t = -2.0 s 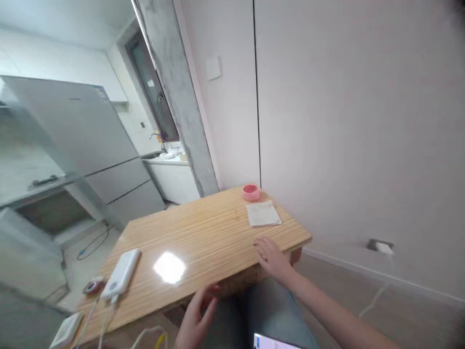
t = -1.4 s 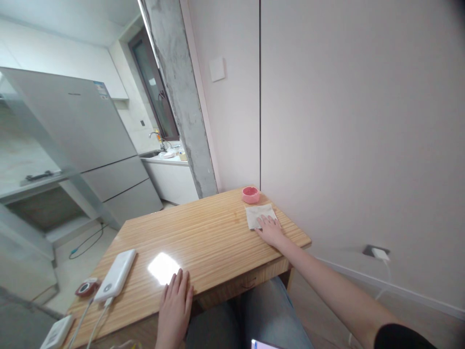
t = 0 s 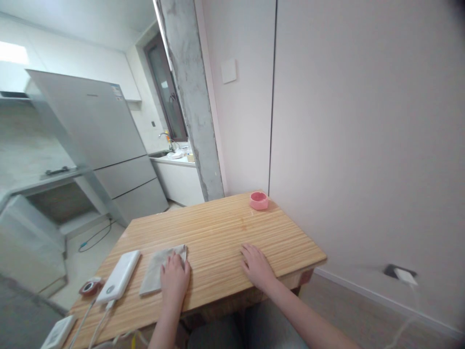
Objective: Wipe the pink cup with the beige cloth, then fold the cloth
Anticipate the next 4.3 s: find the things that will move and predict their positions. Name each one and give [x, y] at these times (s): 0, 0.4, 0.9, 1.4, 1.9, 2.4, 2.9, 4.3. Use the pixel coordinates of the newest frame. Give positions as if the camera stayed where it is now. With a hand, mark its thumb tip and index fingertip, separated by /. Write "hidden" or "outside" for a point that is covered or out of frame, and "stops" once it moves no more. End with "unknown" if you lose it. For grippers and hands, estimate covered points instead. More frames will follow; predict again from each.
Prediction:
pink cup: [259, 201] [259, 201] [259, 201] [219, 207] [174, 232] stops
left hand: [183, 262]/[180, 258] [186, 263]/[184, 256] [186, 265]/[187, 257] [188, 266]/[187, 256] [188, 266]/[187, 257] [188, 267]/[186, 255] [188, 266]/[186, 255] [193, 233]/[191, 226]
right hand: [245, 261]/[241, 252] [255, 227]/[253, 213] [260, 208]/[259, 204] [224, 217]/[222, 213] [180, 237]/[179, 238] [176, 242]/[175, 240] [175, 243]/[175, 240] [228, 230]/[226, 232]

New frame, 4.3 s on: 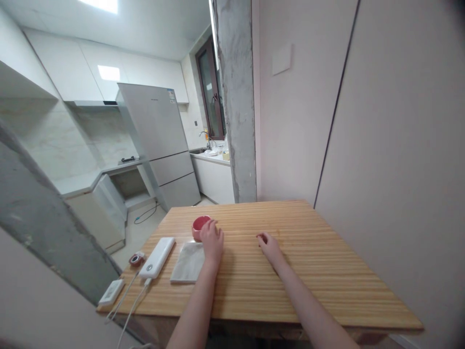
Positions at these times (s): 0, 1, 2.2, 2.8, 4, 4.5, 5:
pink cup: [201, 228] [247, 230] [250, 233] [250, 233] [245, 228] [247, 228] [242, 226]
beige cloth: [189, 263] [189, 263] [189, 263] [199, 259] [253, 236] [252, 236] [250, 232]
left hand: [221, 231]/[220, 223] [254, 243]/[252, 239] [241, 242]/[236, 227] [190, 257]/[188, 254] [243, 235]/[240, 232] [244, 233]/[242, 232] unknown
right hand: [259, 237]/[256, 238] [258, 230]/[257, 224] [260, 231]/[259, 225] [267, 230]/[266, 222] [253, 249]/[247, 234] [250, 241]/[248, 237] [248, 237]/[242, 235]

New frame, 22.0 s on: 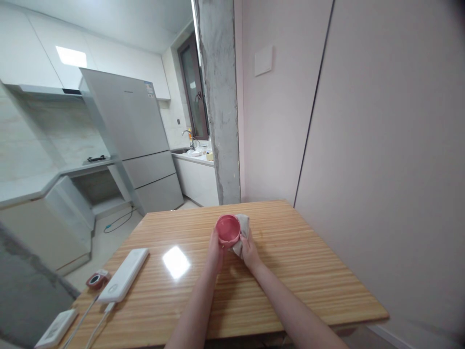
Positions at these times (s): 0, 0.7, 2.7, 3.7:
beige cloth: [242, 233] [249, 226] [245, 228] [234, 240]
left hand: [217, 227]/[223, 223] [233, 228]/[226, 220] unknown
right hand: [241, 233]/[241, 220] [249, 228]/[244, 220] [244, 229]/[240, 222] [234, 235]/[231, 226]

